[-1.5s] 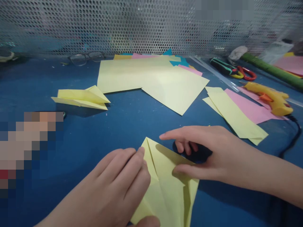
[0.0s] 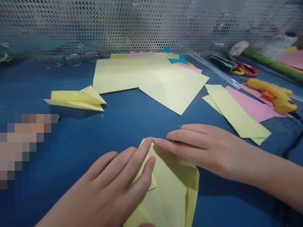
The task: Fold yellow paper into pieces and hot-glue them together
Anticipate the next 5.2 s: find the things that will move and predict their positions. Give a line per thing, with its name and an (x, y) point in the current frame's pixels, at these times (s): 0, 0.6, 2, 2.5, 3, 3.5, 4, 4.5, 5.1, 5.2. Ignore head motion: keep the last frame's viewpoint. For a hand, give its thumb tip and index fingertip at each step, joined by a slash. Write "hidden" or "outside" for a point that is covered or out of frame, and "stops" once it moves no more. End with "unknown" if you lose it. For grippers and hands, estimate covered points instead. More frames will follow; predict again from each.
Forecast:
left hand: (153, 220)/(153, 162) (152, 208)/(153, 173) (150, 211)/(151, 173) (152, 221)/(151, 151) outside/(151, 154) (150, 221)/(153, 153) (152, 208)/(155, 150) (151, 226)/(152, 148) (159, 226)/(154, 147) outside/(156, 149)
right hand: (179, 150)/(157, 143) (174, 141)/(153, 140) (176, 140)/(151, 132) (174, 145)/(151, 139) (176, 144)/(150, 139) (176, 144)/(150, 138) (181, 148)/(173, 149) (180, 148)/(175, 151) (194, 145)/(192, 158) (196, 144)/(200, 159)

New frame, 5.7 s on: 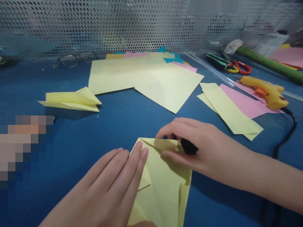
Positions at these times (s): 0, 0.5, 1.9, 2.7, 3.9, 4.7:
yellow origami paper: (157, 183) (157, 185) (155, 195) (154, 143) (150, 153) (147, 153)
left hand: (154, 226)/(148, 154) (150, 221)/(148, 154) (139, 184)/(142, 172) (120, 171)/(144, 164) (124, 180)/(141, 190) (143, 183)/(153, 164)
right hand: (165, 148)/(160, 143) (166, 165)/(150, 166) (171, 201)/(170, 186) (164, 189)/(167, 153) (176, 152)/(175, 171) (168, 174)/(170, 177)

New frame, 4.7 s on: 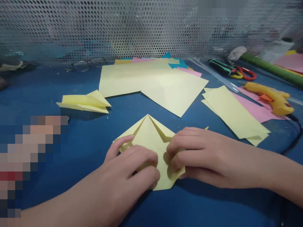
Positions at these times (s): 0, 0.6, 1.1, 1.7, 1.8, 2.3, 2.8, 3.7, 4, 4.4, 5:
yellow paper strip: (231, 113) (196, 103) (211, 103) (206, 110) stops
left hand: (151, 181)/(160, 164) (142, 168)/(157, 141) (150, 178)/(160, 141) (149, 176)/(165, 145) (148, 181)/(167, 148) (149, 181)/(165, 146) (148, 177)/(166, 145) (157, 177)/(166, 148) (158, 180)/(168, 148) (149, 180)/(181, 164) (140, 217)/(176, 170)
right hand: (175, 173)/(176, 176) (191, 145)/(175, 123) (189, 109)/(187, 98) (182, 175)/(178, 188) (175, 175)/(180, 185) (170, 161)/(183, 167) (174, 166)/(192, 167) (172, 159)/(190, 165) (176, 159)/(193, 164) (177, 155)/(188, 165) (178, 154)/(187, 163)

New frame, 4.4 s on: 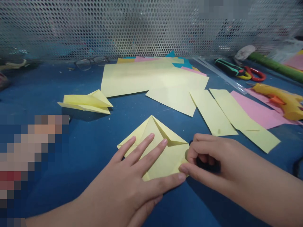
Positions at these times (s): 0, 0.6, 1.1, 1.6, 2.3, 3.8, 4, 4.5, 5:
yellow origami paper: (156, 154) (156, 154) (155, 154) (155, 155) (153, 154) (152, 152) (151, 155) (150, 155) (150, 138)
left hand: (152, 187)/(187, 173) (142, 225)/(181, 179) outside/(176, 188) (149, 226)/(172, 174) (154, 207)/(162, 170) (141, 201)/(161, 202) (129, 190)/(160, 185) (144, 171)/(132, 147) unknown
right hand: (182, 161)/(194, 173) (183, 159)/(193, 170) (177, 171)/(192, 165) (189, 179)/(187, 172) (185, 171)/(178, 174) (172, 166)/(166, 155) (170, 184)/(167, 155) (163, 186)/(169, 154) (177, 142)/(168, 147)

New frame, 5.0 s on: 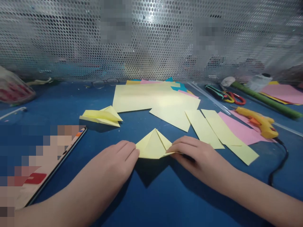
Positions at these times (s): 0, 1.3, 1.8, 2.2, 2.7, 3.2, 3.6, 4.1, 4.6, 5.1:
yellow origami paper: (154, 148) (157, 163) (157, 164) stops
right hand: (175, 151)/(169, 155) (163, 166)/(158, 152) (183, 165)/(167, 157) (185, 161)/(162, 152) (170, 156)/(154, 143) (168, 162)/(164, 152) (168, 158)/(169, 161) (168, 160)/(162, 152) (171, 158)/(167, 166) (167, 169)/(164, 173)

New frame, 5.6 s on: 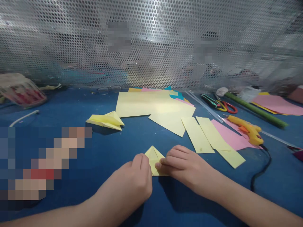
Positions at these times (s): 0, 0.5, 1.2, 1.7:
left hand: (135, 170)/(140, 176) (136, 168)/(147, 159) stops
right hand: (161, 168)/(163, 176) (163, 168)/(157, 167) (164, 167)/(158, 169) (165, 168)/(161, 169)

